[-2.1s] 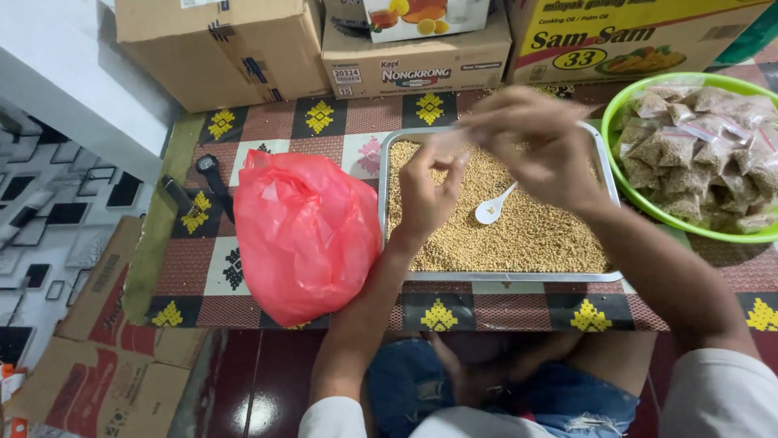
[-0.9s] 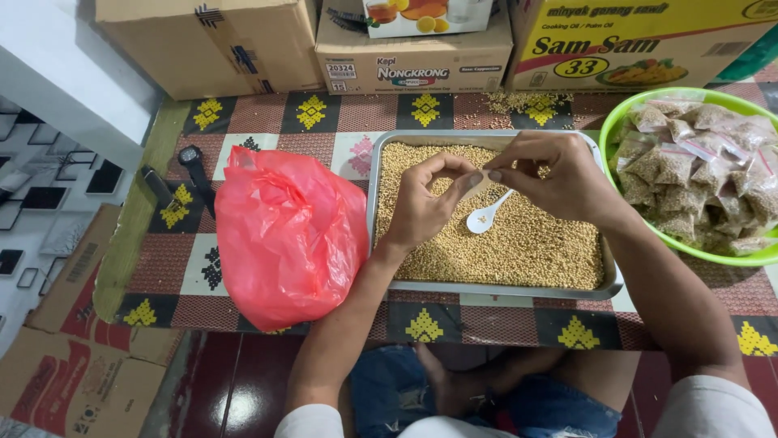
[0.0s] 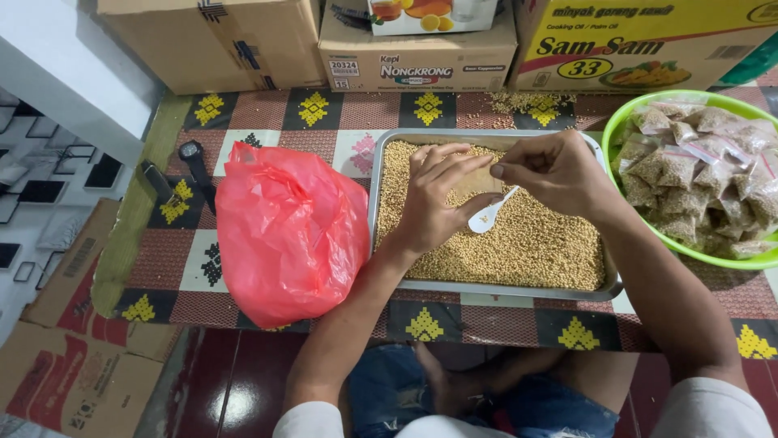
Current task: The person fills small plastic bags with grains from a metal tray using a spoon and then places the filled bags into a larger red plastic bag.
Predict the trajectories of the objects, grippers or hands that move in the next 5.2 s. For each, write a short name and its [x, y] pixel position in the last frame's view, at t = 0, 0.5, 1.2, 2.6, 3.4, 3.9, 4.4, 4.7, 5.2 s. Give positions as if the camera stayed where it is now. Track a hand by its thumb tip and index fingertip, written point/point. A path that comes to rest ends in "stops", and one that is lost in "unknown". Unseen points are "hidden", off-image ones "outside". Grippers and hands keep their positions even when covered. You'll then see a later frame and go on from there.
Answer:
white plastic spoon: [486, 217] [487, 217] [473, 215] [502, 148] [514, 162] [509, 152] [490, 225] stops
small clear zip bag: [479, 178] [468, 180] [460, 174] [462, 176] [460, 174] [467, 172] [473, 173] [477, 168] [483, 171]
left hand: [498, 199]/[490, 160] [488, 189]/[478, 162] [482, 183]/[469, 150] [483, 183]/[466, 159] [482, 179]/[470, 157] [484, 181]/[472, 160] [487, 180]/[477, 160] [485, 187]/[480, 153] [486, 187]/[490, 169]
right hand: [496, 174]/[497, 176] [510, 201]/[503, 200] [493, 211]/[488, 215] [553, 152]/[540, 132] [556, 138]/[541, 139] [556, 139]/[543, 129] [495, 173]/[476, 168] [503, 167]/[488, 168] [521, 159]/[498, 145]

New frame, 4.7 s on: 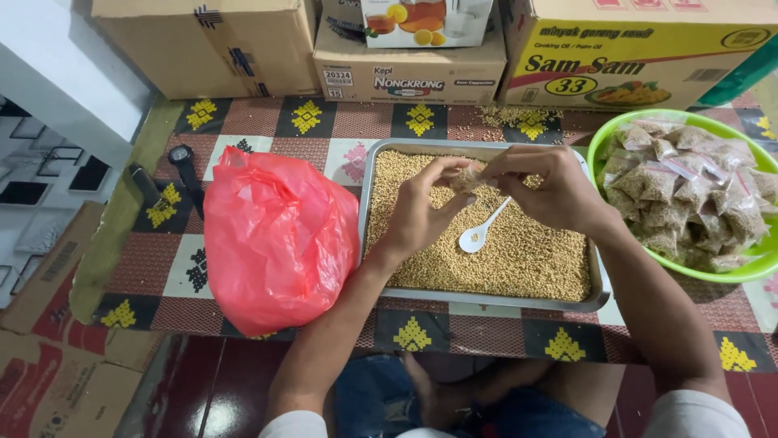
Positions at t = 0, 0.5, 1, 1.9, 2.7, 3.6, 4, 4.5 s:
small clear zip bag: [467, 179] [473, 181] [469, 186] [474, 187] [484, 179] hidden hidden hidden
left hand: [474, 197]/[471, 164] [475, 197]/[480, 180] [476, 191]/[481, 172] [475, 187]/[480, 174] [473, 185]/[480, 166] [475, 204]/[474, 185] stops
right hand: [492, 178]/[478, 179] [509, 171]/[488, 156] [492, 176]/[481, 170] [489, 178]/[485, 175] [503, 176]/[493, 176] [444, 182]/[419, 167] [305, 255]/[295, 237] [305, 247]/[303, 230]

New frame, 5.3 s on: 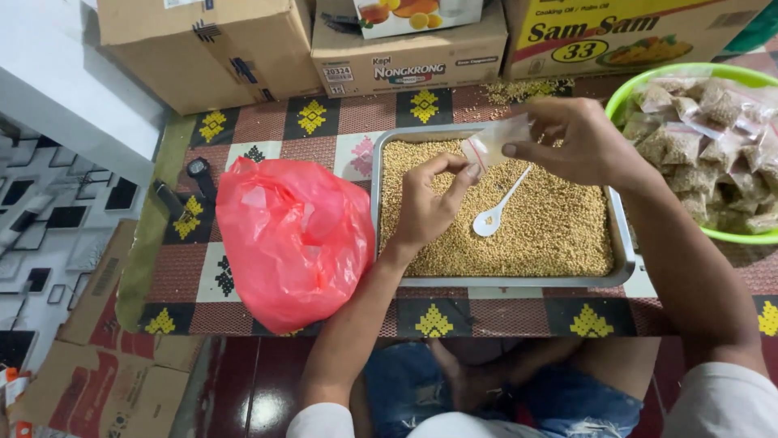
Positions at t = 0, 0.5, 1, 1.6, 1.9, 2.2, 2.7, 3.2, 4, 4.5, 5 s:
white plastic spoon: [492, 217] [492, 217] [492, 217] [512, 151] [563, 161] [518, 209] [516, 150] [532, 169] [506, 146] [500, 190] [512, 159]
small clear zip bag: [496, 144] [486, 159] [476, 172] [472, 174] [473, 177] [470, 180] [471, 179] [456, 158] [464, 174] [452, 159] [457, 170]
left hand: [478, 170]/[484, 177] [482, 175]/[483, 177] [491, 182]/[480, 153] [493, 187]/[478, 148] [493, 188]/[479, 150] [492, 189]/[476, 152] [494, 192]/[479, 156] [472, 164]/[455, 138] [483, 182]/[471, 155] [466, 164]/[452, 140] [471, 171]/[457, 141]
right hand: [515, 150]/[503, 123] [502, 160]/[494, 165] [501, 157]/[494, 163] [556, 135]/[541, 143] [599, 141]/[596, 158] [532, 189]/[519, 197] [562, 128]/[536, 126] [565, 157]/[560, 152] [551, 130]/[536, 134] [541, 176]/[530, 177] [556, 130]/[528, 131]

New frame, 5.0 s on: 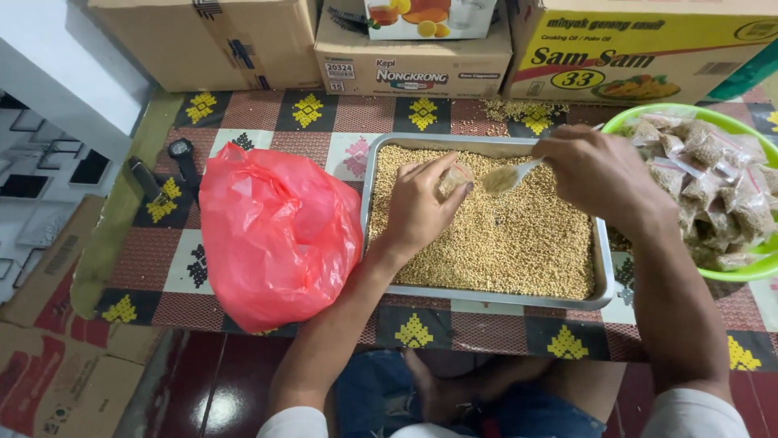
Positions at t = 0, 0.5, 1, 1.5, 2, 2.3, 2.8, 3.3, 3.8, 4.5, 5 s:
white plastic spoon: [509, 176] [490, 158] [493, 206] [492, 237] stops
small clear zip bag: [453, 181] [455, 180] [451, 167] [472, 183] [477, 186] [476, 194] [473, 210] [474, 189] [465, 195] [462, 189] [462, 184]
left hand: [468, 185]/[457, 153] [474, 183]/[456, 144] [457, 168]/[451, 131] [494, 207]/[483, 147] [481, 189]/[489, 179] [483, 190]/[490, 177] [477, 190]/[484, 187] [475, 183]/[479, 173] [462, 187]/[469, 181] [462, 183]/[471, 178] [461, 176]/[470, 171]
right hand: [556, 153]/[528, 151] [546, 159]/[527, 145] [543, 188]/[522, 192] [501, 177]/[489, 178] [500, 182]/[489, 157] [494, 184]/[486, 177] [486, 191]/[482, 189] [489, 183]/[486, 179] [481, 190]/[481, 187] [478, 188]/[475, 176] [484, 174]/[476, 174]

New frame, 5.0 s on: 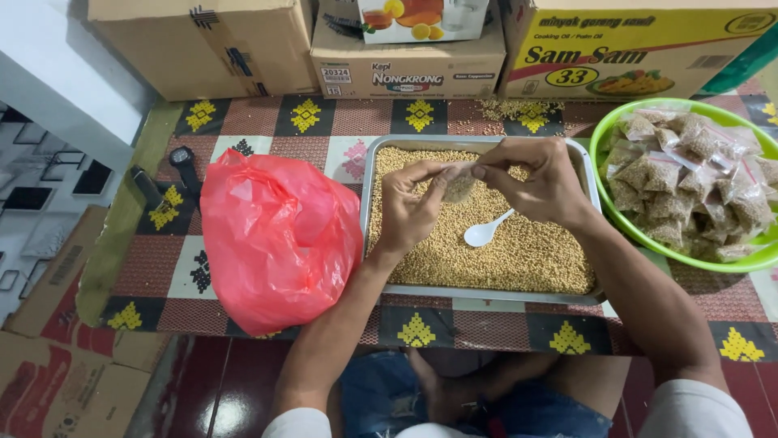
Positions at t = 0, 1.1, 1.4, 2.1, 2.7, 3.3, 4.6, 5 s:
small clear zip bag: [457, 183] [732, 159] hidden hidden hidden hidden hidden hidden
small clear zip bag: hidden hidden hidden hidden hidden hidden [487, 148] [450, 161]
small clear zip bag: hidden hidden hidden hidden hidden hidden [475, 192] [535, 164]
left hand: [457, 175]/[465, 169] [466, 168]/[463, 143] [473, 188]/[469, 160] [479, 198]/[477, 174] [476, 189]/[470, 170] [480, 196]/[477, 181] [459, 175]/[453, 140] [453, 171]/[448, 162]
right hand: [478, 171]/[471, 172] [754, 137]/[756, 126] [557, 155]/[550, 122] [313, 244]/[318, 246] [419, 187]/[436, 161] [305, 248]/[301, 239] [482, 173]/[474, 151] [532, 158]/[518, 114]

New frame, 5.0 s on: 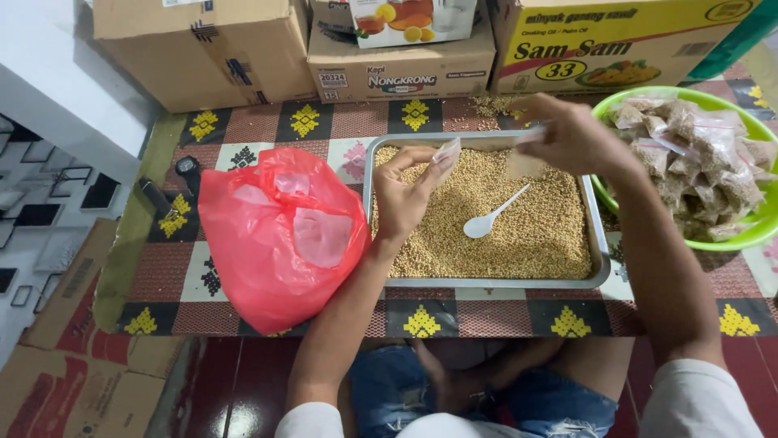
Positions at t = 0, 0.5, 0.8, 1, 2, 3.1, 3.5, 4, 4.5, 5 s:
white plastic spoon: [484, 223] [484, 223] [484, 223] [484, 223] [483, 222] [480, 189] [490, 163] [518, 167] [475, 207] [499, 157]
small clear zip bag: [446, 156] [459, 174] [459, 181] [464, 182] [466, 175] [450, 179] [448, 185] [452, 174] [453, 174] [455, 181]
small clear zip bag: [526, 155] [534, 160] [536, 154] [534, 152] [527, 148] [509, 149] stops
left hand: [449, 166]/[444, 157] [470, 189]/[447, 187] [473, 182]/[459, 160] [483, 196]/[469, 155] [481, 194]/[472, 163] [468, 192]/[457, 159] [475, 196]/[459, 168] [463, 188]/[452, 161] [466, 188]/[453, 160] [474, 193]/[461, 165]
right hand: [525, 150]/[509, 109] [487, 194]/[471, 174] [491, 181]/[484, 180] [476, 190]/[472, 191] [504, 213]/[497, 210] [521, 173]/[506, 175] [535, 146]/[510, 145] [581, 161]/[552, 156] [500, 175]/[488, 182] [537, 130]/[526, 127]

